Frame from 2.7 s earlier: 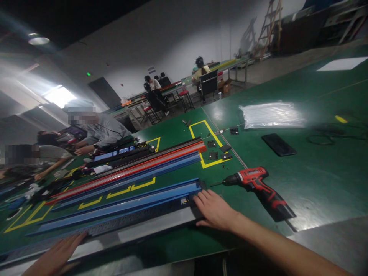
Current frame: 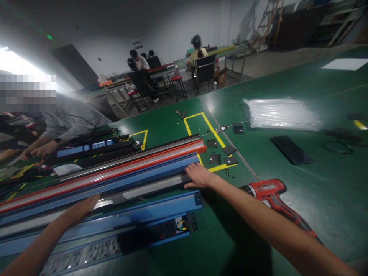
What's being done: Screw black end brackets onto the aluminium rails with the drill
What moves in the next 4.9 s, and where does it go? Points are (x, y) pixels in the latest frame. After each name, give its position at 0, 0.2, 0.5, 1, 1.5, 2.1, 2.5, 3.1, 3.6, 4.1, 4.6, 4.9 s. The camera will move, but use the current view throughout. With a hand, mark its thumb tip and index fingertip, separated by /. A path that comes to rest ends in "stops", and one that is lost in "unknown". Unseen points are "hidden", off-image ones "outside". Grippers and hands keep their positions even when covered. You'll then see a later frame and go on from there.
blue aluminium rail: (106, 188) (106, 188) (106, 188) (106, 188) (115, 186) (111, 188) (109, 187) (103, 178) (94, 214) outside outside outside
right hand: (183, 188)/(187, 173) (183, 189)/(186, 174) (181, 179)/(182, 170) (212, 157)/(209, 156) (192, 165)/(191, 164) (190, 167)/(190, 166) (176, 175)/(183, 163) (175, 169)/(181, 158) (203, 214)/(214, 199) outside/(238, 267) (221, 267)/(227, 248) (219, 258)/(226, 239)

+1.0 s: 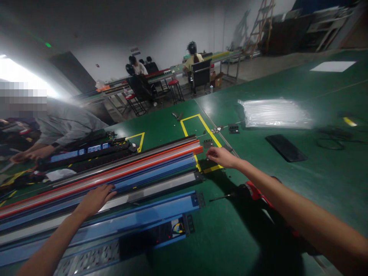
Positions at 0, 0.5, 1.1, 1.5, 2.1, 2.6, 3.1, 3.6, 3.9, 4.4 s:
blue aluminium rail: (109, 189) (110, 189) (106, 192) (103, 191) (98, 180) (86, 217) outside outside outside (109, 275)
left hand: (116, 192)/(115, 190) (119, 191)/(117, 190) (113, 192)/(115, 191) (99, 196)/(105, 189) (84, 191)/(90, 183) (25, 253)/(40, 237) outside outside outside outside
right hand: (208, 156)/(206, 156) (189, 166)/(188, 165) (187, 167)/(187, 167) (172, 176)/(179, 164) (171, 169)/(178, 159) (199, 213)/(211, 198) outside/(237, 269) (220, 270)/(226, 250) (218, 260)/(224, 240) (209, 242)/(219, 227)

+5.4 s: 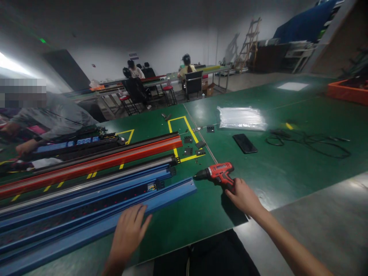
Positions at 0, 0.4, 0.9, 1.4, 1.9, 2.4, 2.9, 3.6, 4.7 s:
blue aluminium rail: (103, 225) (104, 224) (93, 233) (91, 229) (94, 225) (94, 225) (94, 225) (94, 225) (82, 238)
red and black cordless drill: (221, 172) (233, 169) (241, 169) stops
black end bracket: (200, 153) (200, 153) (200, 153) (200, 153) (200, 153) (200, 153) (200, 153) (202, 151) (185, 195)
left hand: (148, 217)/(145, 208) (166, 204)/(167, 207) (149, 215)/(151, 216) (145, 218)/(146, 217) (145, 217)/(146, 219) (145, 217)/(146, 218) (148, 216)/(149, 214) stops
right hand: (228, 189)/(232, 187) (240, 185)/(245, 183) (246, 182)/(253, 178) (244, 181)/(251, 173) (244, 179)/(252, 174) (244, 180)/(252, 173) (249, 174)/(256, 169) (205, 155)/(202, 154) (194, 202)/(189, 199)

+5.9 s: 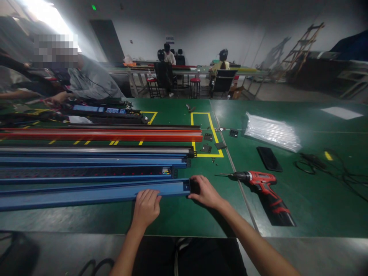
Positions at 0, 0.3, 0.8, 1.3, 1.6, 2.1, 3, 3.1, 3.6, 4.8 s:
small screw: hidden hidden hidden hidden (218, 183) (224, 199) (217, 175) stops
left hand: (158, 195)/(160, 195) (158, 195)/(160, 196) (158, 195)/(161, 195) (159, 196)/(160, 189) (182, 209)/(183, 205) (223, 204)/(225, 204) (215, 174)/(217, 175) stops
right hand: (189, 198)/(189, 180) (188, 199)/(186, 175) (217, 166)/(217, 161) (217, 165)/(217, 166) (216, 183)/(217, 185) (226, 198)/(223, 200) (262, 193)/(267, 189) stops

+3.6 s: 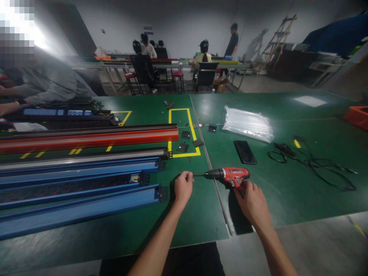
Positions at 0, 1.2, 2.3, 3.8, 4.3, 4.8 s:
red and black cordless drill: (236, 176) (236, 176) (236, 177) (231, 206) stops
small screw: (192, 176) (193, 176) (194, 175) (178, 183) (179, 179) (180, 176)
left hand: (190, 173)/(192, 176) (190, 174)/(193, 176) (194, 176)/(194, 175) outside/(250, 269) unknown
right hand: (237, 188)/(242, 184) (237, 188)/(242, 184) (236, 188)/(241, 184) (228, 223)/(231, 215) (230, 214)/(222, 221) (229, 214)/(218, 207)

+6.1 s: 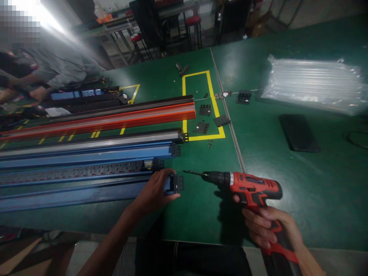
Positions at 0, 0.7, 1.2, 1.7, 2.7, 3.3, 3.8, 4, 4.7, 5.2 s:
blue aluminium rail: (86, 195) (88, 194) (88, 195) (92, 193) (108, 184) (109, 182) (112, 179) stops
red and black cordless drill: (255, 191) (243, 183) (239, 180) (237, 176) (235, 171) (242, 178) (263, 201) (266, 205) (272, 208) (290, 208)
small screw: (185, 171) (178, 174) (178, 175) (179, 174) hidden hidden hidden hidden hidden hidden
left hand: (176, 193)/(174, 173) (177, 193)/(174, 173) (177, 193)/(176, 173) (178, 192)/(177, 173) (181, 192)/(177, 178) (180, 191)/(177, 177) (196, 196)/(195, 179) (197, 189)/(197, 173) (220, 197)/(225, 189) (242, 194)/(250, 187)
right hand: (259, 212)/(241, 200) (247, 205)/(230, 195) (244, 199)/(229, 192) (236, 184)/(232, 192) (228, 184)/(238, 189) (232, 189)/(244, 195) (252, 208)/(256, 208) (255, 212)/(259, 213) (266, 214)/(269, 225) (301, 223)/(282, 230)

